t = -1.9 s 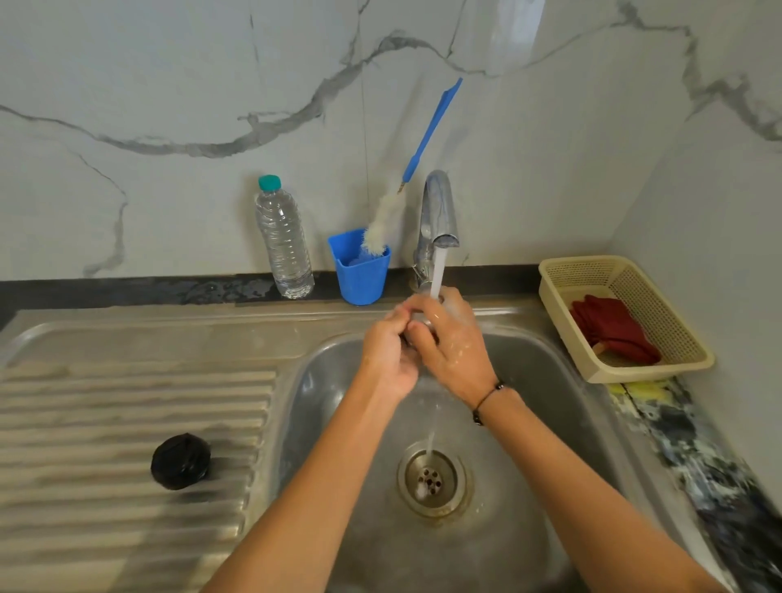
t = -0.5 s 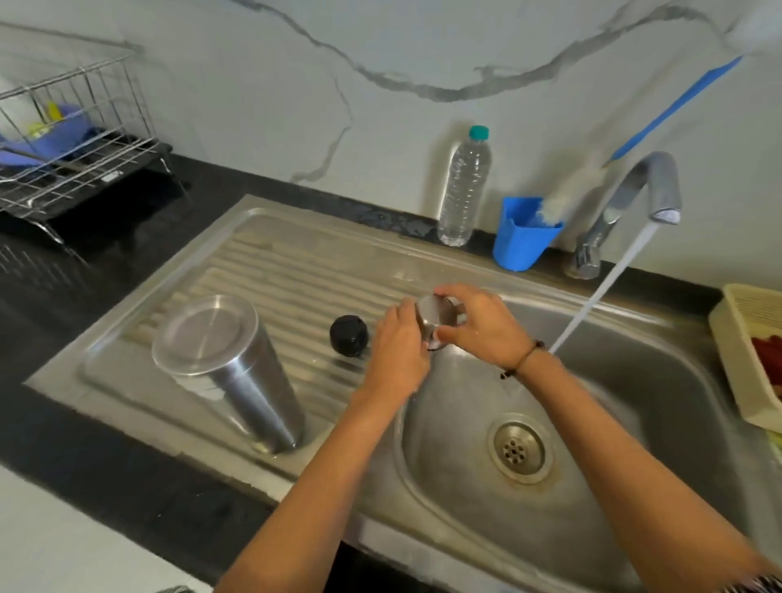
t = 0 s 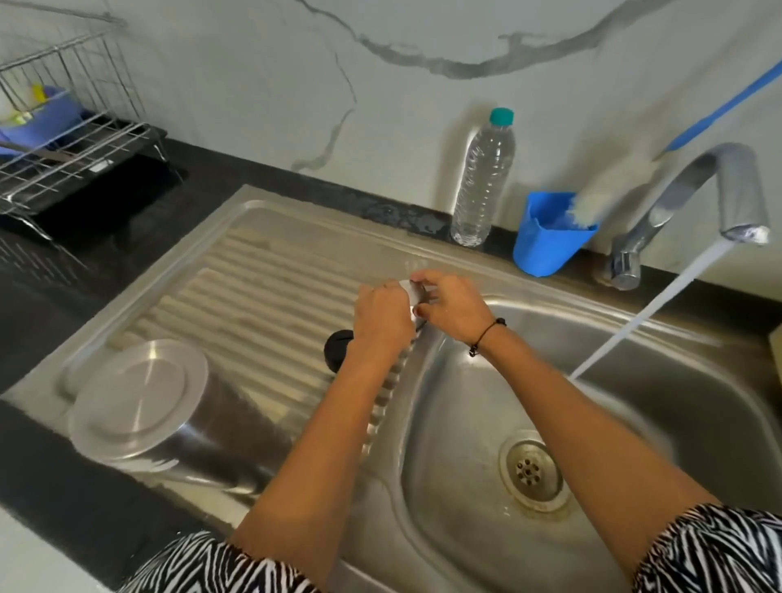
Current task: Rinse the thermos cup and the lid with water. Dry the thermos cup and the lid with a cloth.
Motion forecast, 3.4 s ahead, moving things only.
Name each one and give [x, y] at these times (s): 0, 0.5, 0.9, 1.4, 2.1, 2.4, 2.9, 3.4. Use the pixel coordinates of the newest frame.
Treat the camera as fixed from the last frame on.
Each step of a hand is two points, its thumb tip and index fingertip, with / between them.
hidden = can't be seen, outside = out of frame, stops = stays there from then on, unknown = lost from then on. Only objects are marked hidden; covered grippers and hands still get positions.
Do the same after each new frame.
red cloth: outside outside outside outside outside outside outside [418, 531]
left hand: [405, 301]/[398, 293] [448, 317]/[416, 258] [600, 350]/[582, 308] [626, 346]/[608, 319] [739, 410]/[740, 390] [773, 475]/[769, 452] [728, 430]/[713, 379] [318, 579]/[184, 536]
right hand: [418, 309]/[410, 280] [475, 330]/[464, 295] [669, 311]/[660, 314] [624, 278]/[612, 258] outside outside outside [426, 535]/[403, 480]

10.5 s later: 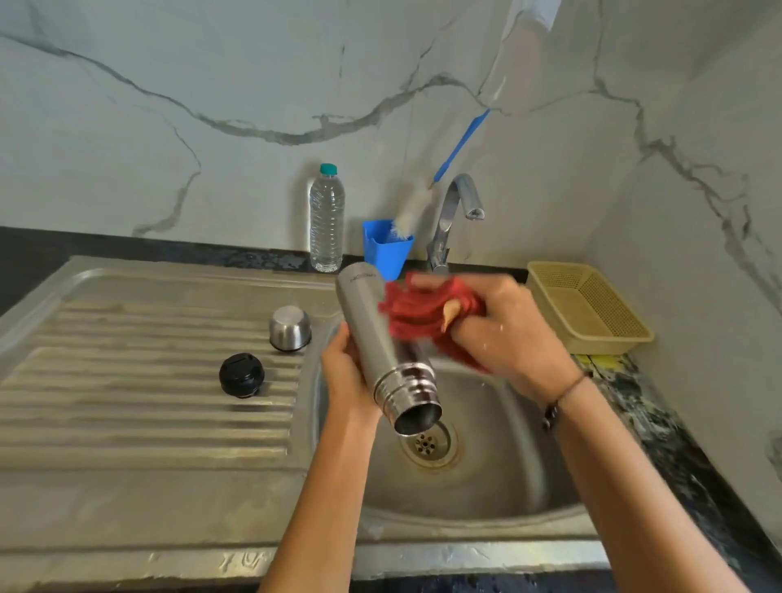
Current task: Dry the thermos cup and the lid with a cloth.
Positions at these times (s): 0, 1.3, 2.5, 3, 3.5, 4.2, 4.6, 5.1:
steel thermos flask: [386, 347] [385, 351] [397, 349] [386, 348] [375, 347] [372, 342] [369, 341] [381, 344]
red cloth: [430, 314] [410, 255] [424, 245] [387, 321] [415, 300] [383, 329] [407, 351] [380, 261]
left hand: [357, 316]/[389, 308] [355, 307]/[406, 319] [381, 309]/[417, 326] unknown
right hand: [452, 319]/[411, 286] [425, 262]/[401, 233] [441, 254]/[416, 230] [392, 331]/[372, 298] [438, 300]/[404, 279] [388, 349]/[367, 313] [423, 354]/[393, 333] [382, 274]/[368, 238]

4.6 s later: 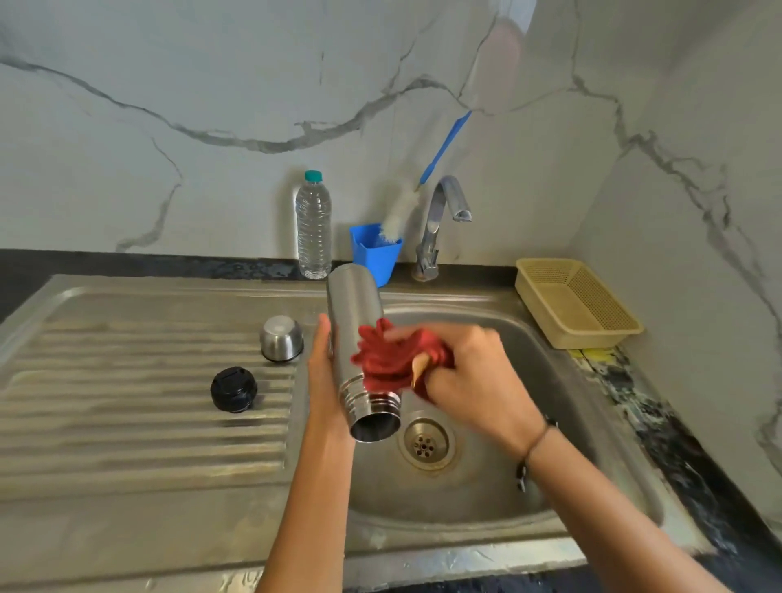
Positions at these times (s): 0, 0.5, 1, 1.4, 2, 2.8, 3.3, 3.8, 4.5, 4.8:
steel thermos flask: [362, 348] [374, 351] [373, 363] [397, 357] [361, 362] [374, 346] [349, 343] [369, 342] [355, 341] [345, 339]
red cloth: [400, 358] [369, 268] [394, 379] [412, 256] [375, 366] [380, 285] [409, 373] [370, 264] [428, 372] [391, 399]
left hand: [332, 317]/[380, 319] [348, 308]/[381, 310] [357, 334]/[396, 342] [381, 317]/[417, 335] [337, 331]/[378, 333] [344, 303]/[387, 306] [325, 320]/[373, 328] [341, 310]/[373, 306] [329, 307]/[366, 313] [342, 309]/[344, 325]
right hand: [416, 360]/[385, 341] [371, 281]/[356, 245] [406, 396]/[369, 356] [428, 265]/[406, 229] [389, 388]/[349, 345] [395, 302]/[366, 262] [429, 381]/[386, 346] [388, 285]/[357, 245] [436, 387]/[401, 340] [396, 440]/[371, 391]

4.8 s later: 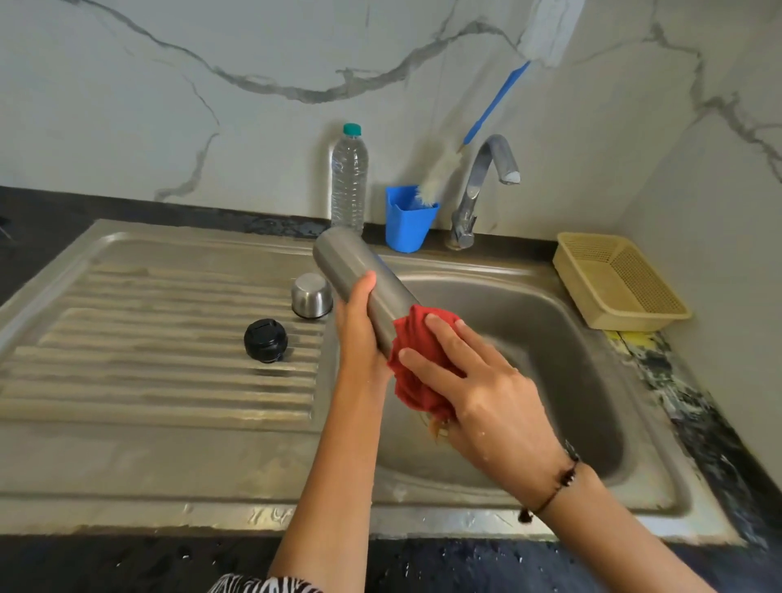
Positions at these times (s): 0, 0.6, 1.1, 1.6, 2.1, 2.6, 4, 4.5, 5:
steel thermos flask: [378, 300] [384, 298] [378, 290] [379, 288] [368, 285] [380, 279] [376, 286] [372, 281] [378, 280]
red cloth: [424, 361] [478, 354] [417, 362] [466, 352] [418, 335] [456, 318] [438, 338] [472, 344] [451, 340]
left hand: [379, 267]/[376, 286] [377, 273]/[394, 280] [377, 262]/[391, 284] [372, 264]/[385, 273] [366, 263]/[402, 276] [365, 265]/[384, 266] [376, 262]/[407, 276] [358, 269]/[386, 269] [383, 258]/[395, 269]
right hand: [426, 401]/[405, 352] [487, 382]/[449, 321] [426, 401]/[402, 356] [474, 386]/[438, 317] [412, 369]/[405, 311] [448, 343]/[453, 285] [454, 372]/[430, 318] [463, 352]/[457, 310] [475, 376]/[440, 322]

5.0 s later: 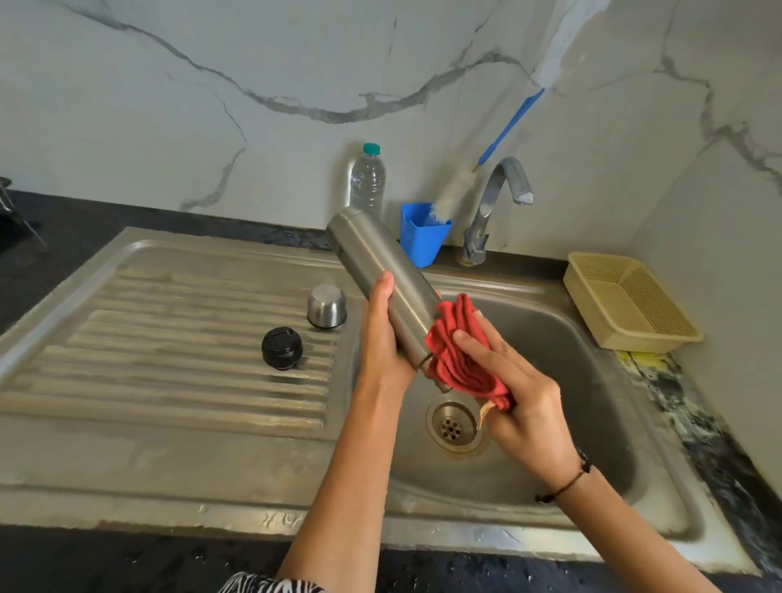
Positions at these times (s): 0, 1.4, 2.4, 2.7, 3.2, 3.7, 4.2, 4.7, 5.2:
steel thermos flask: [393, 292] [435, 338] [425, 343] [437, 356] [443, 360] [439, 334] [423, 329] [447, 309] [447, 315]
red cloth: [464, 352] [426, 217] [444, 210] [476, 240] [445, 230] [485, 214] [422, 249] [502, 216] [445, 241]
left hand: [401, 271]/[410, 282] [427, 268]/[430, 267] [423, 258]/[430, 271] [427, 271]/[444, 292] [439, 269]/[449, 283] [474, 313]/[441, 268] [466, 296]/[416, 257] [491, 305]/[440, 242] [489, 306]/[442, 263]
right hand: [487, 388]/[455, 334] [437, 249]/[413, 202] [445, 225]/[432, 196] [464, 238]/[458, 217] [451, 254]/[435, 216] [490, 225]/[468, 197] [427, 258]/[405, 232] [493, 215]/[483, 203] [444, 241]/[442, 243]

